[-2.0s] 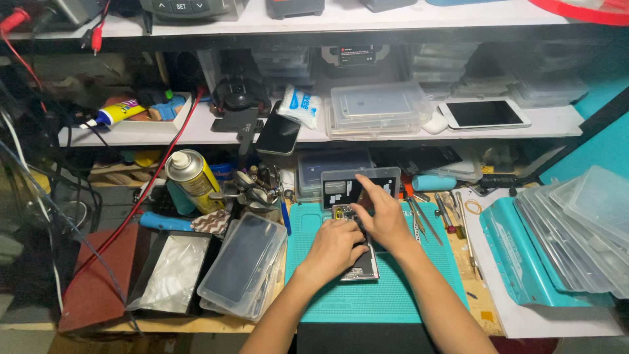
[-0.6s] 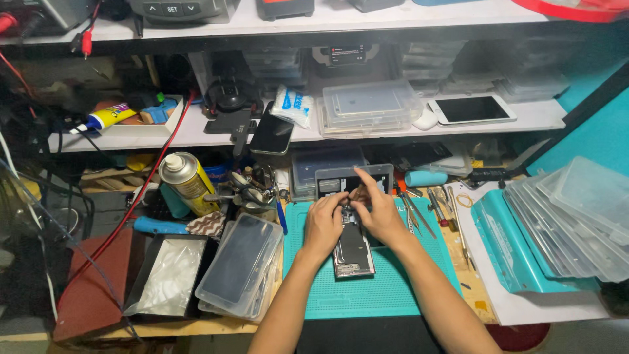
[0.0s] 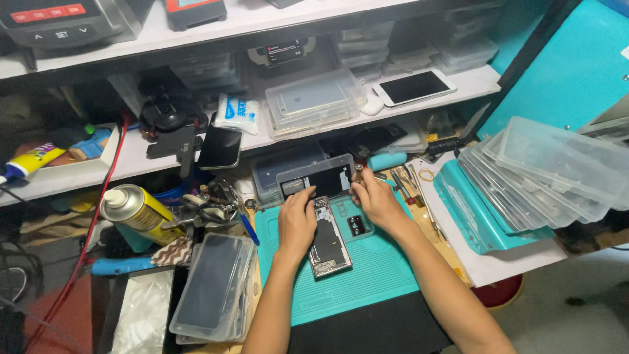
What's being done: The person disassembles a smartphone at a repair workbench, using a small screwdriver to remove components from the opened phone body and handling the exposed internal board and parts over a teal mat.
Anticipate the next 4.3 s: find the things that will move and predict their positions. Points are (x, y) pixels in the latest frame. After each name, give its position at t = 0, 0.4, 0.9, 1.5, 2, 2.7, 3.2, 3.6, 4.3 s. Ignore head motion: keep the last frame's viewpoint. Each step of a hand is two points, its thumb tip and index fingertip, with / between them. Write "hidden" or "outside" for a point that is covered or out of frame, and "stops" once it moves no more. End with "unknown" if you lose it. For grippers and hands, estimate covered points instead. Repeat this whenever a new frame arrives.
small metal screwdriver: (358, 177) (329, 182) (329, 186) hidden hidden hidden hidden hidden hidden
left hand: (311, 202)/(313, 187) (316, 208)/(319, 190) (317, 208)/(319, 190) (324, 213)/(316, 189) (327, 212)/(318, 185) (327, 210)/(317, 180) (323, 213)/(315, 183) (325, 213)/(315, 184) (328, 210)/(319, 184)
right hand: (354, 185)/(356, 181) (331, 192)/(329, 169) (331, 193)/(329, 166) (321, 190)/(322, 167) (327, 188)/(321, 169) (328, 188)/(322, 167) (326, 193)/(322, 172) (324, 195)/(319, 174) (330, 187)/(326, 166)

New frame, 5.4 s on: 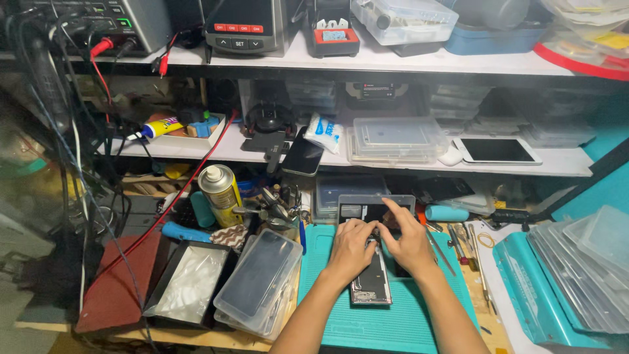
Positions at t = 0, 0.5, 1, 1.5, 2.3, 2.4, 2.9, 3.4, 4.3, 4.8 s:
left hand: (376, 244)/(376, 222) (375, 244)/(375, 222) (373, 245)/(375, 220) (375, 244)/(375, 219) (373, 244)/(374, 219) (375, 244)/(375, 218) (373, 245)/(369, 218) (373, 245)/(368, 218) (342, 235)/(336, 217) (378, 265)/(342, 215)
right hand: (381, 226)/(386, 199) (381, 227)/(382, 199) (381, 225)/(385, 198) (380, 228)/(382, 198) (381, 227)/(387, 196) (381, 227)/(383, 197) (380, 229)/(388, 196) (378, 231)/(390, 196) (399, 225)/(403, 222) (407, 215)/(402, 213)

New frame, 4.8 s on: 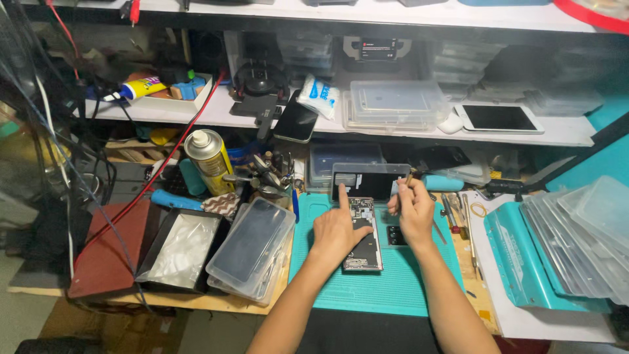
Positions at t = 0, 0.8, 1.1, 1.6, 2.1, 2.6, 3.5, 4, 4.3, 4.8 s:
opened smartphone body: (361, 234) (360, 194) (349, 197) (342, 196) (344, 197) (344, 187) (350, 188) stops
small metal screwdriver: (403, 193) (423, 188) (423, 198) (367, 212) (369, 213) (373, 212) (384, 209) (380, 208) stops
left hand: (371, 233)/(336, 184) (357, 178)/(380, 171) (312, 171)/(366, 174) (312, 183)/(354, 177) (316, 184)/(354, 178) (340, 192)/(340, 158) (353, 186)/(347, 160) stops
right hand: (402, 184)/(397, 183) (417, 183)/(408, 190) (435, 186)/(413, 189) (366, 214)/(363, 206) (364, 214)/(362, 206) (373, 202)/(372, 219) (375, 210)/(374, 204) (381, 197)/(367, 209) (375, 202)/(366, 214) (375, 208)/(371, 204)

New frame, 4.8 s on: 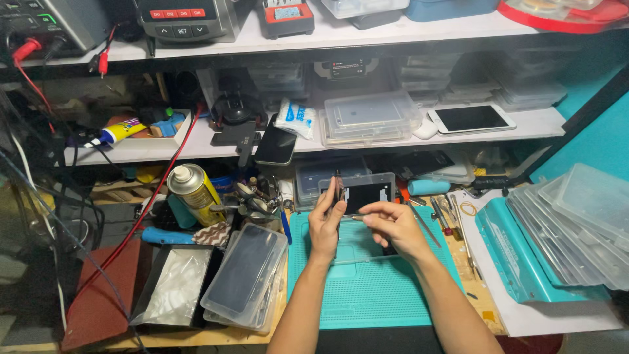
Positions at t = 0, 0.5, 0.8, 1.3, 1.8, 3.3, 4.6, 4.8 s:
opened smartphone body: (338, 204) (336, 214) (320, 207) (319, 207) (326, 208) (357, 198) stops
small metal screwdriver: (371, 218) (366, 219) (382, 205) (383, 201) (399, 190) (387, 209) stops
left hand: (345, 202)/(334, 179) (330, 197)/(335, 180) (288, 191)/(322, 180) (283, 190)/(324, 174) (292, 188)/(332, 176) (361, 218)/(355, 186) stops
right hand: (368, 220)/(364, 215) (365, 221)/(363, 216) (388, 209)/(387, 204) (379, 203)/(378, 206) (396, 195)/(392, 195) (392, 200)/(392, 216) (388, 197)/(386, 212) (386, 210)/(383, 202)

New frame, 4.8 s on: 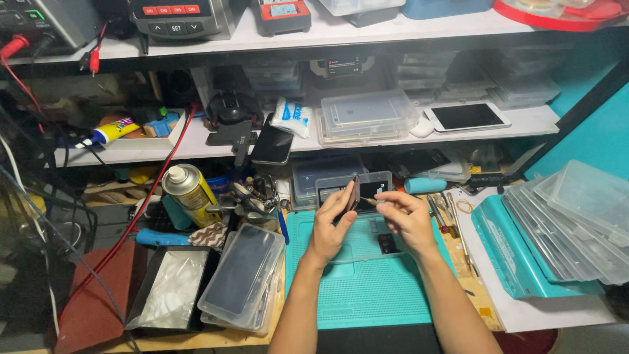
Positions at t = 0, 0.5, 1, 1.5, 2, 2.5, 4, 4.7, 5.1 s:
opened smartphone body: (354, 196) (355, 197) (356, 197) (354, 198) (350, 232) (338, 270) (355, 246) (326, 234) (347, 221)
small metal screwdriver: (385, 206) (388, 205) (386, 206) (389, 207) (390, 203) (365, 215) (382, 195) (377, 201) (386, 200)
left hand: (358, 213)/(351, 183) (360, 214)/(353, 184) (361, 214)/(354, 184) (359, 214)/(353, 185) (340, 202)/(366, 206) (345, 258)/(353, 237) (362, 236)/(359, 215) (324, 226)/(317, 204) (346, 212)/(344, 198)
right hand: (382, 208)/(379, 201) (386, 204)/(383, 202) (393, 200)/(380, 205) (382, 208)/(381, 200) (376, 202)/(380, 199) (359, 224)/(356, 196) (371, 203)/(386, 166) (372, 205)/(373, 203) (379, 209)/(381, 209)

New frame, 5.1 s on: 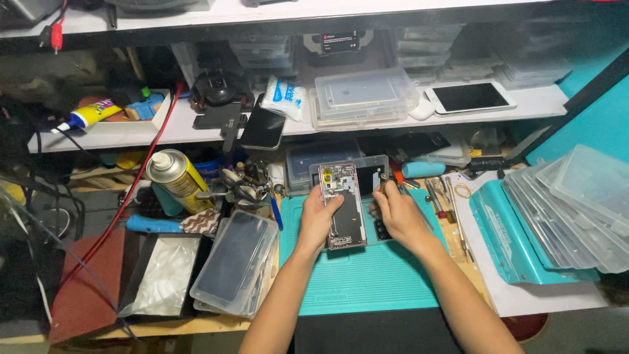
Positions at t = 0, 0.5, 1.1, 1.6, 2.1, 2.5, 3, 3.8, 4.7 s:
opened smartphone body: (343, 206) (364, 201) (353, 197) (349, 192) (336, 183) (335, 183) (335, 182) (333, 182) (339, 178)
small metal screwdriver: (383, 184) (390, 199) (371, 204) (369, 203) (363, 203) (361, 204) (361, 205) (357, 201) (367, 199)
left hand: (342, 197)/(341, 182) (364, 193)/(365, 186) (351, 195)/(349, 188) (348, 195)/(345, 188) (338, 192)/(331, 179) (338, 194)/(332, 182) (334, 192)/(327, 177) (334, 191)/(327, 176) (339, 191)/(332, 169)
right hand: (376, 193)/(378, 193) (376, 199)/(376, 191) (359, 205)/(358, 196) (358, 202)/(357, 195) (361, 198)/(358, 207) (355, 203)/(354, 201) (347, 208)/(351, 200) (357, 196)/(350, 203) (363, 203)/(358, 194)

